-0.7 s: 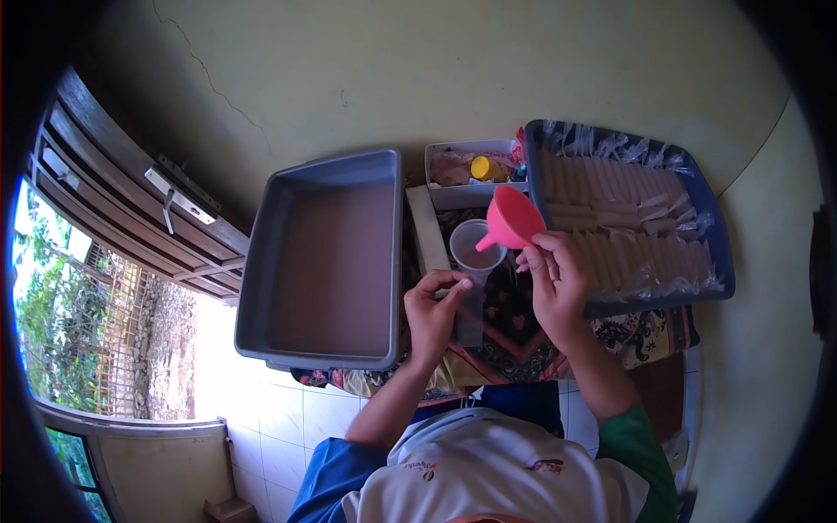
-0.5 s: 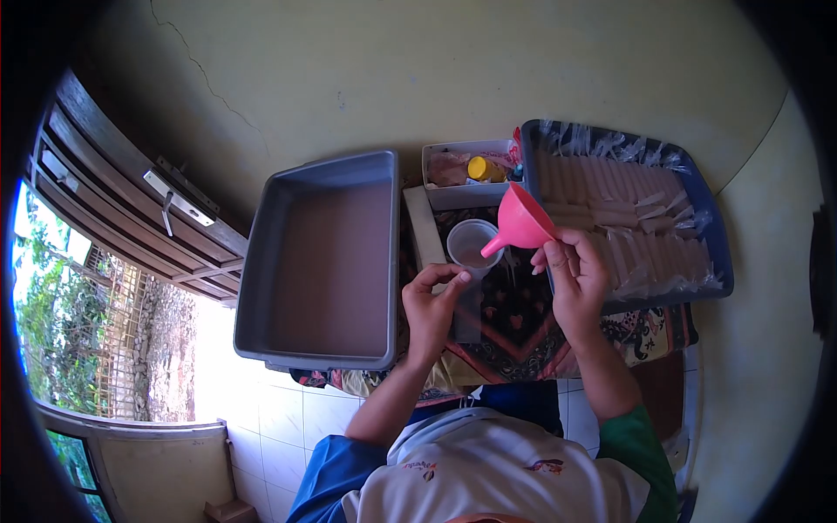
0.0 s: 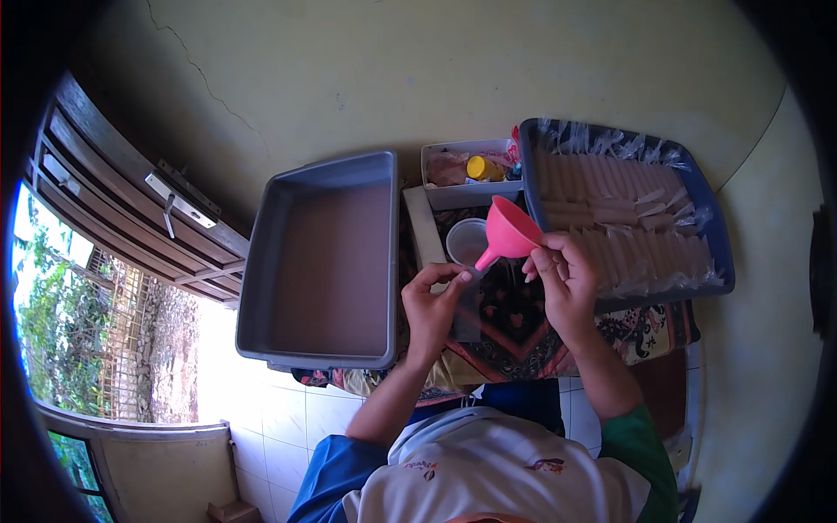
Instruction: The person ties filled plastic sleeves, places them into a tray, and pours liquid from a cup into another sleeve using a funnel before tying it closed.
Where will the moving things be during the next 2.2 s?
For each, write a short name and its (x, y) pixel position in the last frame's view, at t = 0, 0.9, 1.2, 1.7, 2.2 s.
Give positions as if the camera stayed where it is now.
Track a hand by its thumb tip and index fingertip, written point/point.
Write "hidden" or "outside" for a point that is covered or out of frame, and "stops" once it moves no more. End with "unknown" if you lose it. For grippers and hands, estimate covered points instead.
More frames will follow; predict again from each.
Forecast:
pink plastic funnel: (510, 231) (478, 246) (451, 253) (449, 275) (457, 287)
translucent plastic cup: (469, 243) (469, 243) (469, 243) (474, 240) (469, 218)
clear empty plastic sleeve: (467, 309) (465, 317) (459, 318) (464, 331) (464, 339)
left hand: (466, 275)/(464, 272) (477, 282)/(471, 266) (460, 286)/(458, 273) (460, 306)/(454, 290) (464, 315)/(459, 303)
right hand: (536, 251)/(531, 246) (496, 276)/(493, 262) (507, 277)/(508, 276) (488, 256)/(491, 276) (494, 236)/(491, 252)

